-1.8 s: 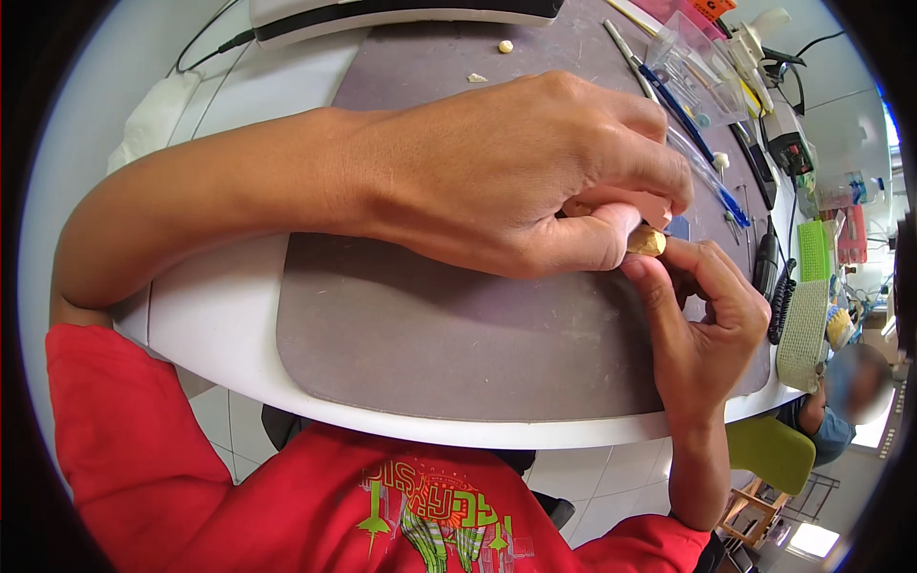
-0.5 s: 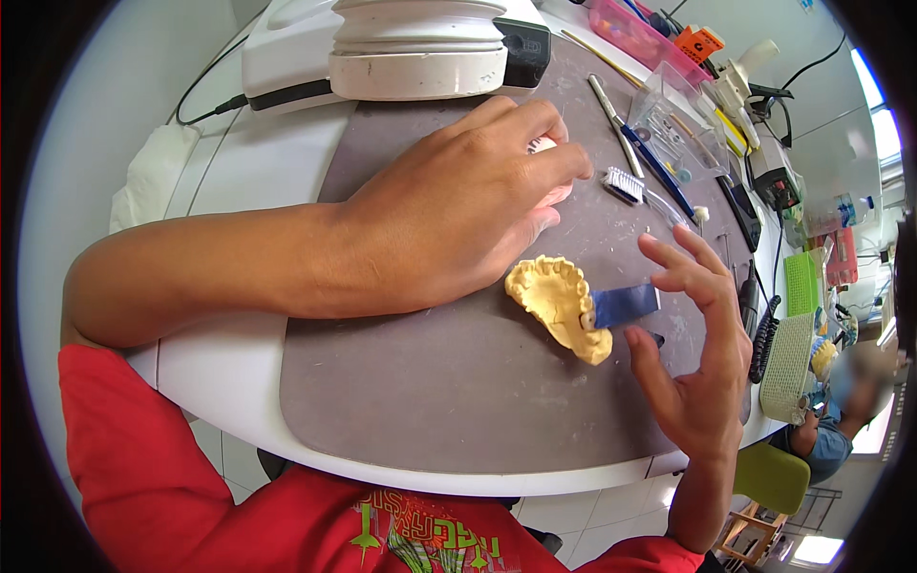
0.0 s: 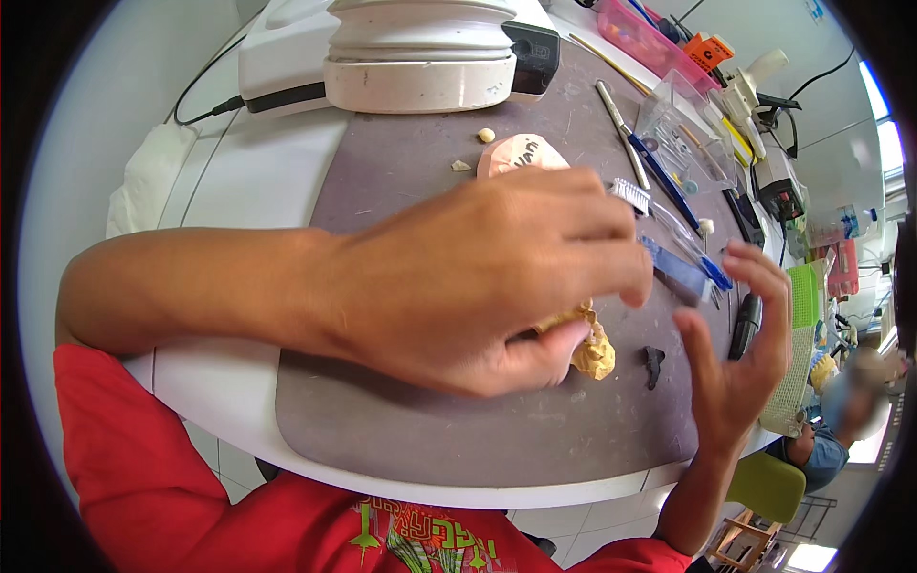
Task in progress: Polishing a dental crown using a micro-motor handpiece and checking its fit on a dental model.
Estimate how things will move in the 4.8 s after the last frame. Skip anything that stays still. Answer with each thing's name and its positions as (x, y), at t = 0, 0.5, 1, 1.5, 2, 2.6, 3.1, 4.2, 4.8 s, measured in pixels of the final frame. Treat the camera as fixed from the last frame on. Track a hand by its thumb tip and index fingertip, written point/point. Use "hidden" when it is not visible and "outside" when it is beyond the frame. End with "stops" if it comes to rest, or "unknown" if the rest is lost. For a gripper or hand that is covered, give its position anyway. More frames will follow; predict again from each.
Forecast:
yellow dental model: (587, 344) (573, 332) (578, 332) (580, 309) (597, 286) stops
small dental crown: (580, 330) (580, 330) (586, 327) (612, 325) (606, 412) (602, 398) (604, 406) hidden (613, 407)
micro-motor handpiece: (745, 327) (745, 327) (745, 327) (745, 327) (737, 344) (724, 472) (666, 520) (656, 521) (655, 518)
left hand: (552, 300)/(618, 285) (554, 340)/(589, 308) (559, 332)/(584, 311) (578, 332)/(615, 315) (607, 425)/(619, 404) (595, 404)/(612, 391) (602, 407)/(611, 397) unknown
right hand: (669, 317)/(719, 280) (581, 360)/(623, 334) (586, 357)/(623, 323) (609, 339)/(644, 319) (728, 350)/(736, 382) (707, 477)/(701, 399) (616, 479)/(678, 447) (590, 491)/(666, 457) (592, 489)/(664, 451)

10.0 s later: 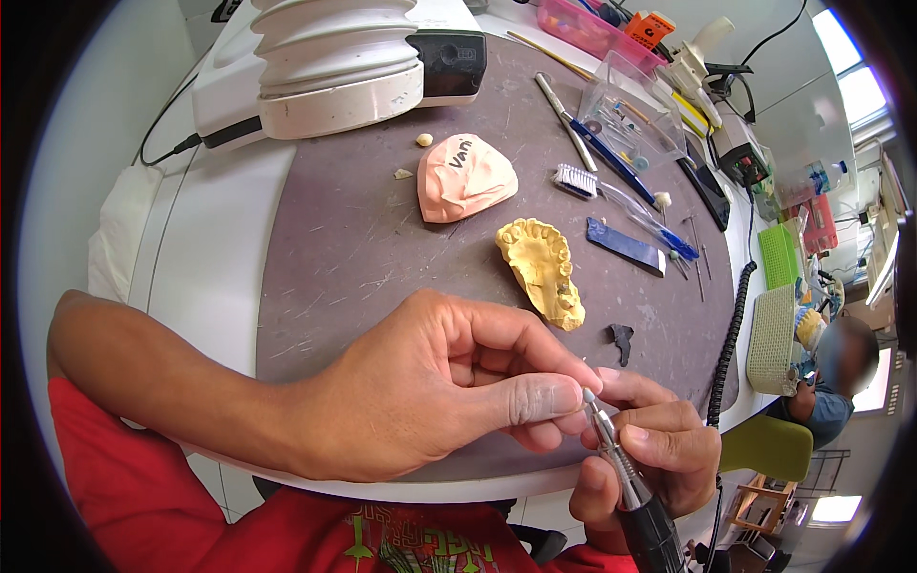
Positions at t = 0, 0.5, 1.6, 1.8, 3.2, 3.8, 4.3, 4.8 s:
micro-motor handpiece: (639, 501) (633, 500) (635, 508) (632, 508) (635, 512) (647, 508) (710, 474) (729, 334)
right hand: (568, 477)/(634, 433) (566, 478)/(632, 431) (563, 477)/(631, 435) (563, 474)/(632, 433) (567, 490)/(636, 441) (588, 486)/(650, 430) (683, 425)/(698, 392) (715, 353)/(732, 325)

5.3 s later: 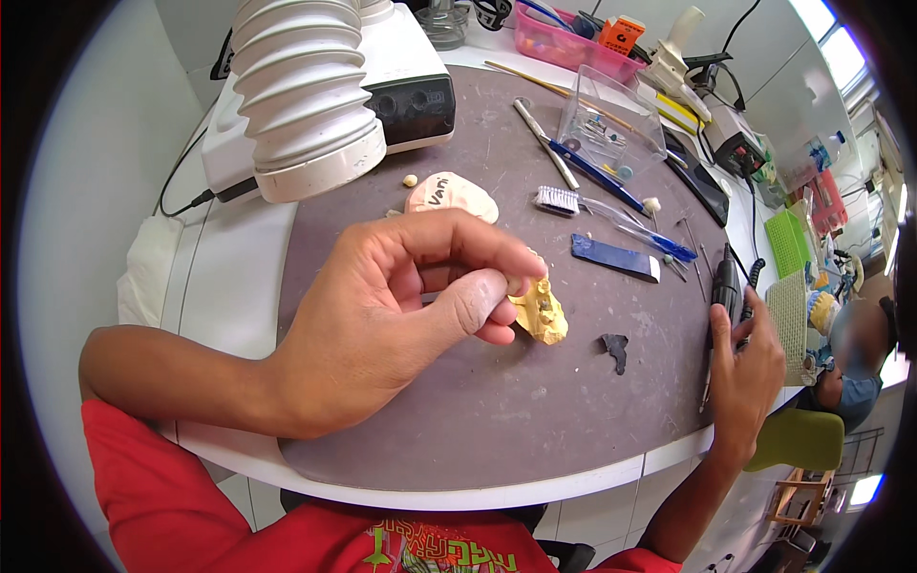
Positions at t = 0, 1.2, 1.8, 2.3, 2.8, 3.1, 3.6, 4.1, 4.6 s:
yellow dental model: (539, 308) (533, 331) (530, 321) (529, 319) (527, 319) (529, 316) (528, 314) (527, 315) (545, 341)
small dental crown: (516, 286) (587, 311) (565, 322) (568, 319) (560, 318) (555, 316) (553, 315) (546, 315) (577, 315)
left hand: (513, 289)/(524, 272) (507, 336)/(560, 291) (523, 344)/(555, 290) (521, 342)/(551, 288) (524, 345)/(552, 287) (512, 347)/(531, 285) (508, 343)/(511, 286) (508, 346)/(507, 289) (524, 301)/(534, 297)
right hand: (731, 313)/(753, 295) (599, 319)/(596, 297) (570, 332)/(578, 311) (582, 318)/(581, 315) (571, 324)/(569, 317) (580, 323)/(572, 312) (581, 333)/(572, 313) (573, 347)/(577, 313) (598, 336)/(600, 303)

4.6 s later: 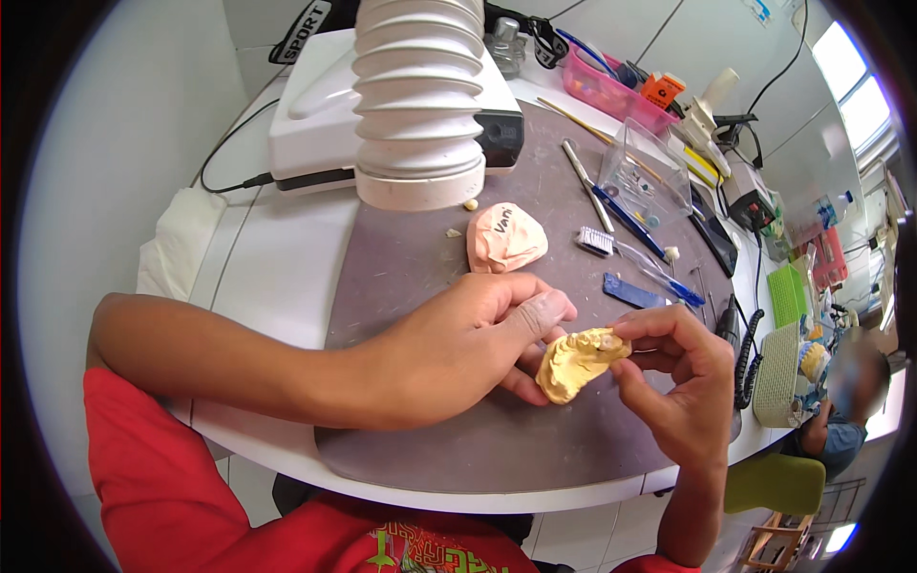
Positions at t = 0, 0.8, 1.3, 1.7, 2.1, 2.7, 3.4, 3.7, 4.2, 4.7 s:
pink dental model: (504, 238) (501, 240) (625, 355) (602, 334) (648, 302) (630, 318) (626, 322) (627, 326) (630, 335) (626, 339)
yellow dental model: (579, 362) (602, 441) (591, 363) (564, 281) (579, 297) (590, 309) (583, 309) (586, 313) (591, 324) (587, 326)
small dental crown: (608, 342) (620, 430) hidden hidden hidden (606, 299) (602, 296) (603, 303) (607, 320) (603, 324)
left hand: (573, 325)/(571, 323) (594, 416)/(622, 427) (584, 351)/(609, 354) (552, 283)/(563, 247) (568, 310)/(575, 272) (580, 324)/(585, 279) (581, 321)/(585, 281) (578, 332)/(584, 281) (576, 361)/(589, 286) (574, 371)/(585, 294)
right hand: (621, 362)/(626, 334) (508, 269)/(534, 212) (642, 370)/(618, 307) (586, 368)/(617, 298) (639, 345)/(666, 264) (610, 376)/(643, 271) (604, 385)/(640, 278) (607, 389)/(646, 288) (621, 392)/(651, 295) (616, 392)/(646, 296)

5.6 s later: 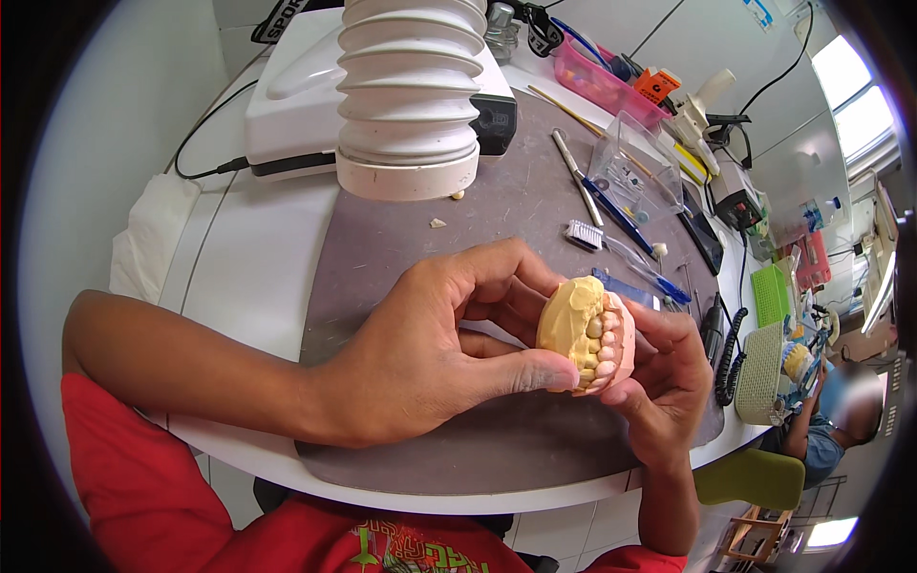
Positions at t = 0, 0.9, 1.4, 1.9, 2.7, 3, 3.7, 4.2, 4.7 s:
pink dental model: (616, 344) (626, 353) (569, 326) (544, 357) (544, 363) (549, 363) stops
yellow dental model: (572, 329) (584, 348) (528, 350) (515, 382) (528, 407) stops
blue articulating paper strip: (625, 291) (625, 291) (625, 291) (625, 291) (643, 327) (592, 434) (555, 428) (557, 417) (558, 406)
small dental crown: (595, 327) (567, 339) (553, 344) hidden hidden hidden hidden hidden hidden
left hand: (564, 381)/(571, 302) (564, 410)/(578, 311) (541, 404)/(534, 318) (506, 406)/(625, 295) (518, 429)/(580, 373) (522, 405)/(587, 368) (516, 400)/(596, 370) (531, 400)/(598, 364) (532, 390)/(600, 360)
right hand: (607, 397)/(635, 312) (602, 415)/(648, 321) (531, 387)/(592, 300) (558, 395)/(579, 343) (660, 358)/(672, 333) (617, 452)/(626, 433) (590, 449)/(593, 438) (597, 438)/(598, 428) (596, 428)/(599, 418)

